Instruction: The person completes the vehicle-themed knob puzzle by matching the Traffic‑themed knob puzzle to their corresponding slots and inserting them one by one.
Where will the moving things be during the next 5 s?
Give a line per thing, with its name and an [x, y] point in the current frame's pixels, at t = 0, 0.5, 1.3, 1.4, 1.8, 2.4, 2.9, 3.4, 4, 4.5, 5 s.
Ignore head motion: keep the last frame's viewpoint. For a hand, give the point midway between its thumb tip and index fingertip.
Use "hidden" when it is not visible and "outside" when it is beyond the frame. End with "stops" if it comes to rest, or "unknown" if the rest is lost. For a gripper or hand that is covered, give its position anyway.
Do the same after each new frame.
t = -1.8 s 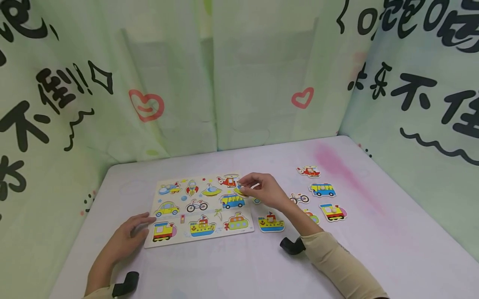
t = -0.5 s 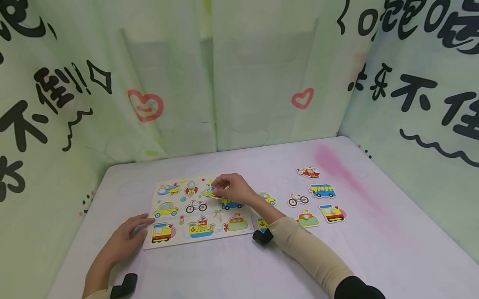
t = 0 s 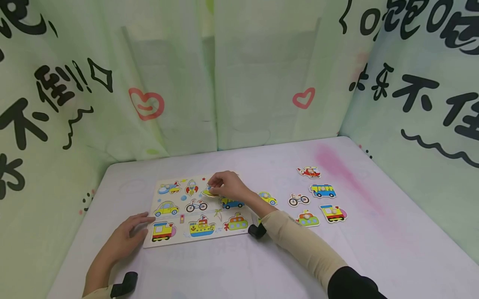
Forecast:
right hand: [216, 187] [215, 187] [214, 187] [214, 187] [216, 182] [222, 181] [233, 178] [245, 173] [264, 169] [280, 168] [297, 168]

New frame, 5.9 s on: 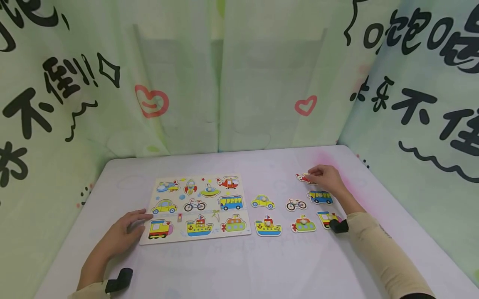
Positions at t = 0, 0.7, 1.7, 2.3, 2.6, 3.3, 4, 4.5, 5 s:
red helicopter puzzle piece: [308, 179] [307, 179] [306, 177] [298, 177] [288, 178] [269, 181] [251, 180] [235, 182] [229, 182]
right hand: [312, 175] [311, 175] [310, 173] [302, 174] [293, 174] [274, 177] [256, 176] [243, 179] [235, 179]

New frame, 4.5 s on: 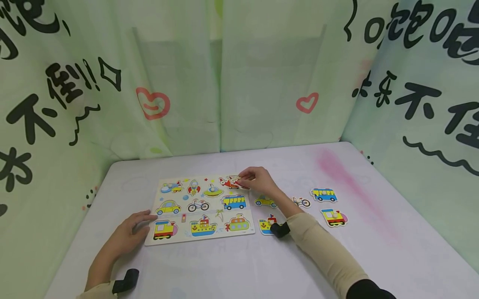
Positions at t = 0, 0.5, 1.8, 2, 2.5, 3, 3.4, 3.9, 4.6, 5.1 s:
right hand: [246, 179] [238, 178] [235, 178] [238, 174] [250, 179] [262, 186] [268, 193] [271, 196] [271, 195] [264, 192]

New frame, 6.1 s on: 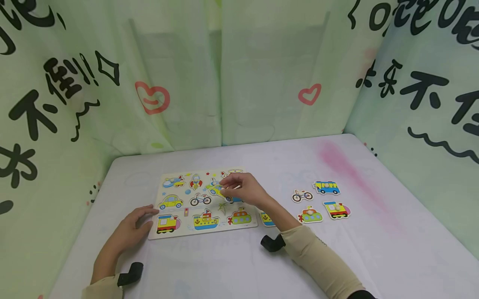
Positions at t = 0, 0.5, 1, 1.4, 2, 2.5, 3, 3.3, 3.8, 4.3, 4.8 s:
yellow car puzzle piece: [220, 194] [201, 197] [183, 199] [179, 199] [173, 201] stops
right hand: [228, 188] [210, 192] [192, 193] [188, 194] [181, 195] [179, 197] [177, 198] [177, 198] [179, 197] [188, 198] [202, 193]

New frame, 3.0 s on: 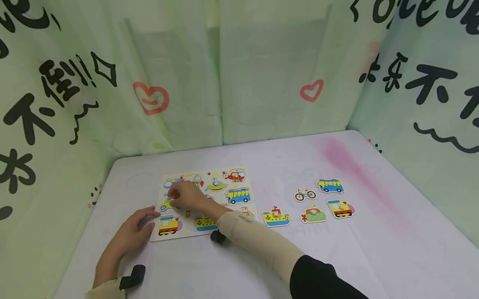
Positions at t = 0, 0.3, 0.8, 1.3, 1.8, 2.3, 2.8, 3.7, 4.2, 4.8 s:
right hand: [178, 199] [178, 199] [180, 198] [189, 200] [203, 195] [219, 194] [234, 194] [263, 191] [291, 191] [302, 191]

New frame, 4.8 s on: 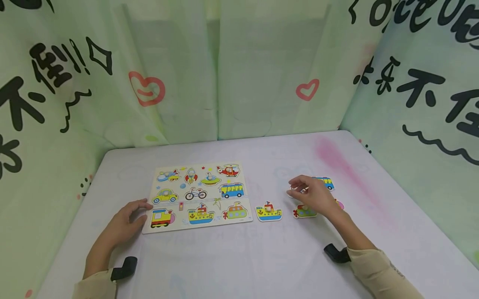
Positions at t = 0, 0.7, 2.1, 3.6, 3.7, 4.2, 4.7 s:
bicycle puzzle piece: hidden [298, 191] [291, 187] [254, 190] [250, 189] [236, 188] [222, 189]
right hand: [295, 188] [297, 187] [292, 183] [256, 186] [253, 186] [239, 185] [226, 187]

